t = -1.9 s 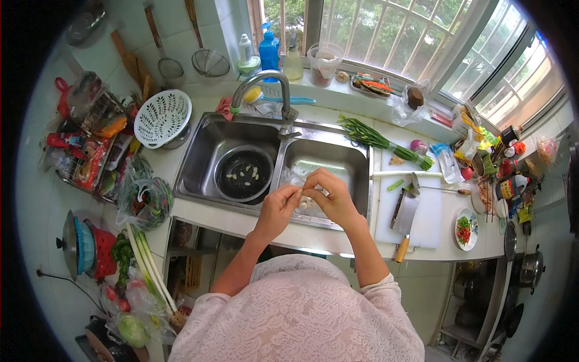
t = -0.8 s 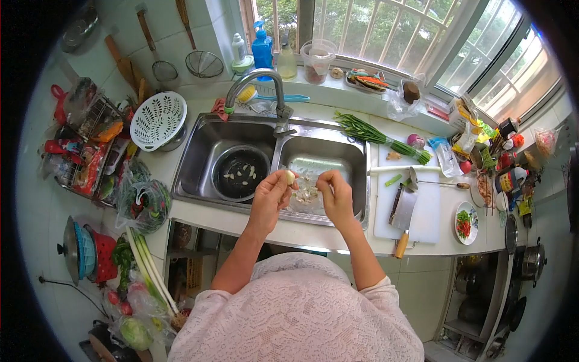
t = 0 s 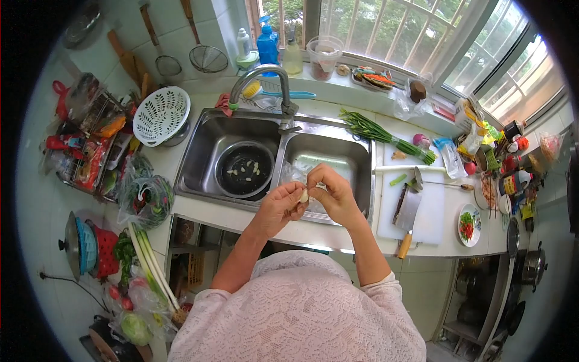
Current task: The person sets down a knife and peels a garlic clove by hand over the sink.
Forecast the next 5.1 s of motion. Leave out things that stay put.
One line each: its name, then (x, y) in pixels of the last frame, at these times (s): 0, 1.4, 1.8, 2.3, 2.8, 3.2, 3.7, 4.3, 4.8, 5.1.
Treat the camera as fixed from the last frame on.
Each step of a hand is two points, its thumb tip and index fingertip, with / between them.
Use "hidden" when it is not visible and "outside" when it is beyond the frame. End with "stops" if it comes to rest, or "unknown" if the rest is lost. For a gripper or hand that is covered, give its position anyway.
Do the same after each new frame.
pale garlic clove: (304, 195) (298, 178) (294, 174) (297, 177) (302, 179) (302, 183) (298, 177) (301, 181) stops
left hand: (299, 187)/(306, 193) (298, 177)/(299, 175) (289, 172)/(288, 172) (293, 175)/(295, 173) (299, 182)/(299, 175) (299, 182)/(298, 176) (293, 177)/(292, 174) (299, 180)/(294, 178) (294, 180)/(294, 176) (301, 185)/(300, 177)
right hand: (309, 193)/(314, 189) (307, 177)/(309, 183) (303, 179)/(306, 180) (308, 182)/(311, 180) (322, 168)/(326, 164) (303, 181)/(309, 181) (308, 184)/(312, 181) (309, 186)/(313, 185) (318, 181)/(320, 179) (308, 189)/(311, 185)

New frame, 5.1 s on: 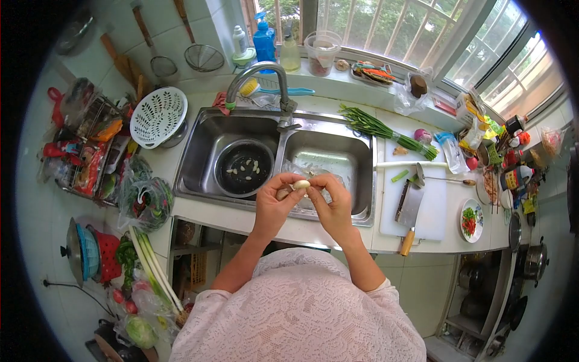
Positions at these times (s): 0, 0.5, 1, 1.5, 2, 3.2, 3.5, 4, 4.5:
pale garlic clove: (301, 184) (305, 187) (306, 186) (306, 189) (307, 195) (319, 189) (317, 189) (315, 187) (312, 184)
left hand: (302, 186)/(300, 178) (306, 194)/(308, 179) (307, 192)/(306, 183) (307, 193)/(312, 182) (309, 201)/(314, 181) (319, 196)/(322, 179) (320, 194)/(324, 178) (317, 194)/(323, 178) (315, 191)/(316, 176)
right hand: (308, 190)/(312, 186) (309, 194)/(315, 185) (324, 181)/(328, 181) (310, 194)/(315, 187) (310, 204)/(315, 198) (322, 195)/(329, 192) (320, 193)/(326, 188) stops

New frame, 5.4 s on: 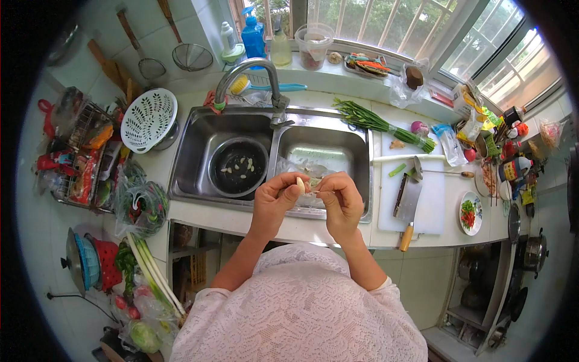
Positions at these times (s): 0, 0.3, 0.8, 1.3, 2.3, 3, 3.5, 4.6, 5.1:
pale garlic clove: (300, 185) (291, 186) (285, 188) (282, 194) (284, 195) (285, 190) (288, 191) (292, 189) (288, 191)
left hand: (296, 186)/(303, 178) (283, 183)/(294, 182) (276, 182)/(288, 181) (275, 189)/(281, 183) (280, 202)/(283, 189) (279, 198)/(283, 186) (284, 198)/(284, 186) (294, 199)/(291, 185) (280, 194)/(287, 184)
right hand: (318, 192)/(323, 190) (321, 180)/(326, 173) (308, 184)/(310, 186) (284, 204)/(290, 193) (293, 201)/(297, 192) (293, 192)/(298, 189) (295, 194)/(301, 191) (302, 191)/(307, 191) (311, 182)/(316, 175)

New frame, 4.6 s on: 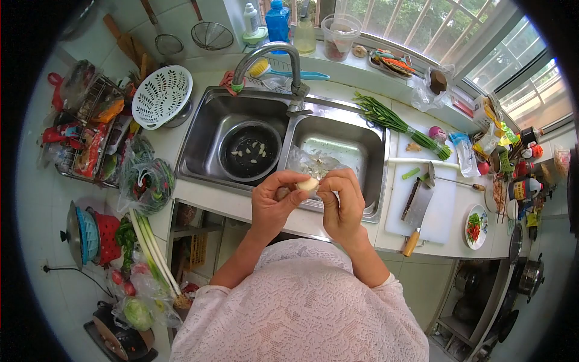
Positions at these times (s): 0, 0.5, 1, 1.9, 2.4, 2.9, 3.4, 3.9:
pale garlic clove: (308, 184) (303, 186) (309, 189) (312, 194) (313, 187) stops
left hand: (309, 194)/(307, 179) (295, 188)/(302, 177) (302, 193)/(306, 184) (308, 197)/(311, 188) (310, 195)/(310, 185) (309, 193)/(307, 182) (315, 198)/(313, 187) (312, 192)/(312, 184)
right hand: (318, 187)/(323, 188) (329, 178)/(335, 172) (318, 189)/(324, 187) (320, 191)/(327, 190) (324, 185)/(329, 186) (319, 184)/(327, 181) (327, 185)/(333, 185) (329, 188)/(334, 187)

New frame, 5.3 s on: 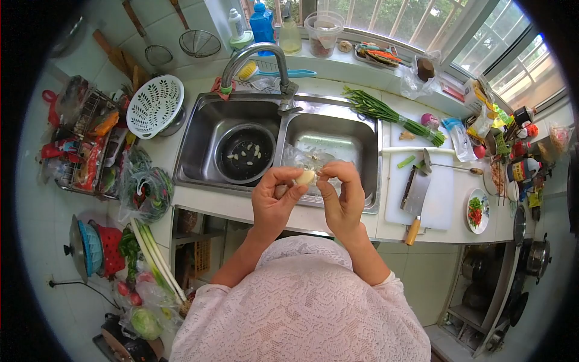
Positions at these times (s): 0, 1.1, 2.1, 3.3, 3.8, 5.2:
pale garlic clove: (306, 177) (310, 181) (312, 181) (307, 174) hidden (238, 144)
pale garlic clove: (280, 191) (285, 192) (288, 191) hidden (233, 186) (339, 191)
left hand: (305, 186)/(299, 174) (311, 189)/(306, 178) (315, 190)/(308, 179) (272, 165)/(289, 173) (210, 174)/(232, 162) (334, 194)/(342, 183)
right hand: (318, 182)/(324, 174) (317, 186)/(322, 183) (322, 180)/(328, 179) (301, 169)/(299, 167) (250, 162)/(251, 153) (346, 190)/(349, 188)

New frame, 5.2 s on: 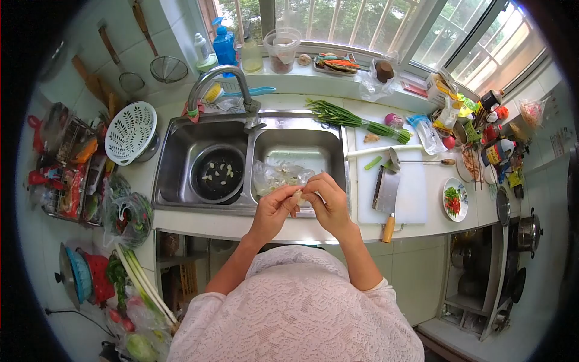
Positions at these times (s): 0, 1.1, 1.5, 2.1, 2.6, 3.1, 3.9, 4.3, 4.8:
pale garlic clove: (299, 195) (270, 187) (289, 186) (275, 187) (246, 180) (248, 183) (253, 186) (246, 193) hidden
left hand: (296, 199)/(303, 188) (267, 186)/(270, 177) (287, 187)/(290, 176) (266, 184)/(275, 179) (238, 176)/(246, 174) (249, 177)/(249, 178) (243, 181)/(254, 194) (236, 187)/(250, 200) (241, 183)/(252, 197)
right hand: (306, 193)/(308, 191) (280, 183)/(280, 176) (294, 185)/(294, 182) (283, 182)/(280, 183) (264, 177)/(263, 177) (253, 178)/(254, 180) (258, 180)/(258, 184) (254, 183)/(254, 189) (248, 193)/(250, 198)

